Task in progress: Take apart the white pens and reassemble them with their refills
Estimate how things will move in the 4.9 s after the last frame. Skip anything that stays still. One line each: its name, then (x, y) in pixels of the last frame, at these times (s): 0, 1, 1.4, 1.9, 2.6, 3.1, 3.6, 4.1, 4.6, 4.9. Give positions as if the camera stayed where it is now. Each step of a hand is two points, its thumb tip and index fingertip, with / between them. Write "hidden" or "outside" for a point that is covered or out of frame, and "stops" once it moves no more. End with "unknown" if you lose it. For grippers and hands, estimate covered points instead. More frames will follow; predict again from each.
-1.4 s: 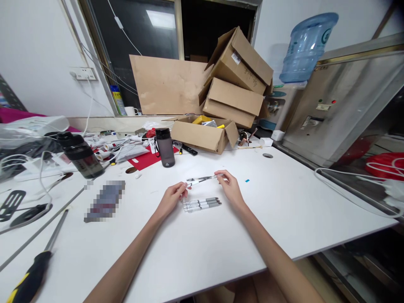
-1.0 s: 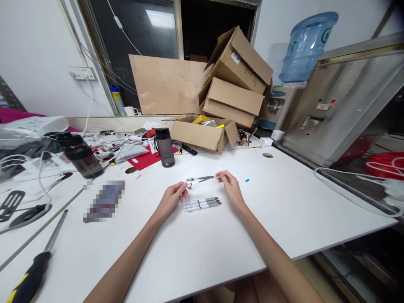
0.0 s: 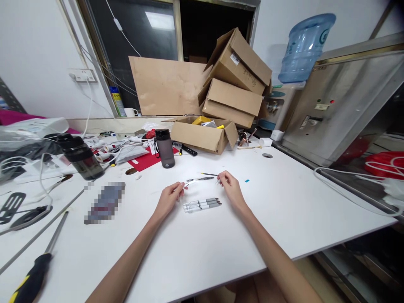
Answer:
black ink refill: (209, 174) (208, 175) (211, 174) (208, 171) (207, 174) (207, 176) (208, 178) (207, 179) (204, 185) (203, 185)
left hand: (184, 183)/(186, 194) (187, 185)/(190, 194) (188, 185)/(190, 194) (188, 186)/(190, 195) (188, 186)/(190, 195) (186, 185)/(189, 187) (186, 185)/(188, 184) (186, 186)/(189, 184) (190, 188)/(192, 187) (189, 188)/(192, 186)
right hand: (220, 175)/(218, 180) (219, 173)/(217, 181) (223, 170)/(221, 182) (220, 173)/(218, 178) (219, 176)/(217, 175) (219, 177)/(217, 176) (221, 173)/(220, 183) (220, 174)/(219, 184) (211, 183)/(211, 187) (212, 181)/(209, 184)

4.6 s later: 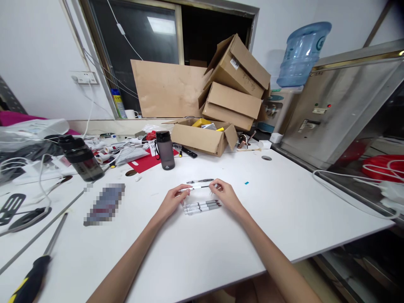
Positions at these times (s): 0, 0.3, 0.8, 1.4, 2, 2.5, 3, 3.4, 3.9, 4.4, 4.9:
white pen with grey grip: (193, 188) (193, 187) (192, 185) (196, 188) (196, 190) (197, 189) (198, 191) (198, 192) (198, 191) (195, 190) (189, 206)
left hand: (190, 190)/(193, 189) (190, 190)/(192, 188) (187, 187)/(189, 186) (192, 191)/(193, 190) (192, 192)/(195, 191) (193, 192)/(194, 192) (194, 194)/(196, 192) (195, 194)/(197, 193) (195, 193)/(197, 193) (189, 187)/(193, 186) (199, 195)/(197, 206)
right hand: (212, 185)/(211, 189) (212, 183)/(209, 186) (217, 180)/(216, 179) (210, 186)/(209, 184) (208, 188)/(208, 186) (210, 186)/(207, 185) (210, 185)/(207, 186) (211, 185)/(207, 188) (212, 184)/(207, 186) (204, 192)/(200, 192) (203, 191)/(199, 191)

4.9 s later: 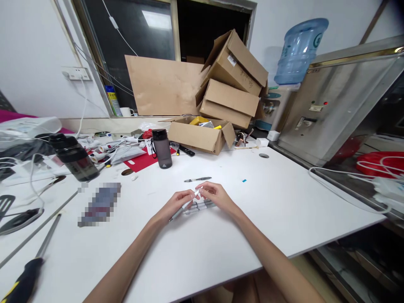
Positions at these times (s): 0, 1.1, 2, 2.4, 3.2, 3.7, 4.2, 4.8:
white pen with grey grip: (186, 205) (226, 183) (225, 182) (225, 183) (225, 183) (215, 177) (196, 195) (195, 186)
left hand: (196, 193)/(195, 204) (185, 189)/(187, 194) (185, 190)/(187, 195) (185, 191)/(187, 195) (185, 190)/(188, 195) (185, 188)/(189, 192) (195, 195)/(195, 194) (184, 189)/(185, 185)
right hand: (201, 189)/(196, 190) (237, 167)/(237, 172) (236, 168)/(237, 167) (236, 167)/(236, 168) (237, 168)/(237, 167) (215, 177)/(212, 174) (198, 196)/(196, 195) (209, 185)/(208, 186)

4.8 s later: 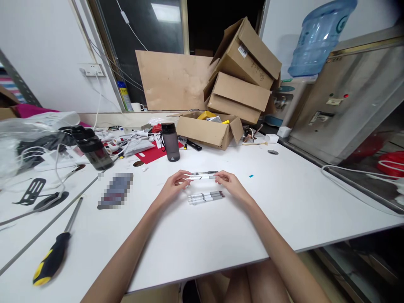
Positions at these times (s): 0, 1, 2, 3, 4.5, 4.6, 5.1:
white pen with grey grip: (202, 178) (202, 193) stops
grey pen grip tip: (213, 172) (213, 172) (213, 172) (203, 173) (212, 177) stops
left hand: (191, 180)/(192, 177) (193, 201)/(196, 192) (194, 177)/(195, 171) (188, 170)/(192, 176) (195, 178)/(198, 182) (196, 177)/(198, 182) (197, 177)/(195, 187)
right hand: (216, 177)/(214, 178) (215, 199)/(212, 191) (220, 180)/(217, 178) (204, 173)/(206, 177) (212, 177)/(212, 183) stops

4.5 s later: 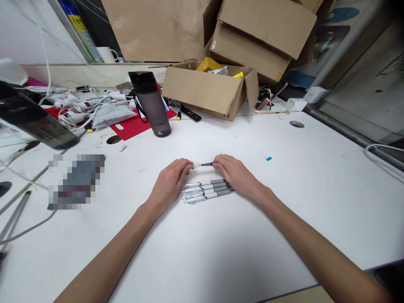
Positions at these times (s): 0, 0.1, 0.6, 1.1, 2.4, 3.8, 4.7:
clear pen barrel: (193, 166) (193, 167) (197, 169) (196, 168) (188, 172) (182, 165) (186, 164)
grey pen grip tip: (215, 163) (215, 164) (216, 168) (217, 166) (223, 163) (231, 163) (228, 167)
left hand: (189, 166)/(194, 171) (190, 165)/(195, 170) (191, 165)/(189, 179) (189, 167)/(189, 180) (187, 166)/(191, 183) (186, 166)/(190, 167) (187, 167)/(190, 166)
right hand: (215, 164)/(215, 172) (215, 165)/(213, 171) (215, 166)/(211, 172) (213, 169)/(209, 165) (216, 166)/(214, 156) (234, 155)/(233, 161) (227, 154)/(229, 166)

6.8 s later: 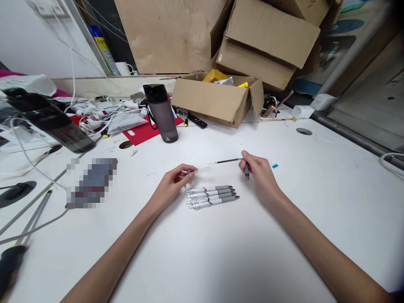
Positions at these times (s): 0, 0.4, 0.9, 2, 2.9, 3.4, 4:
black ink refill: (226, 161) (226, 161) (222, 160) (218, 157) (218, 157) (218, 157) (220, 153)
grey pen grip tip: (246, 170) (248, 172) (243, 169) (233, 165) stops
right hand: (244, 150)/(243, 171) (244, 150)/(245, 171) (240, 153)/(241, 170) (235, 159)/(234, 159) (233, 160)/(234, 158) (234, 159)/(234, 159) (236, 157)/(236, 159)

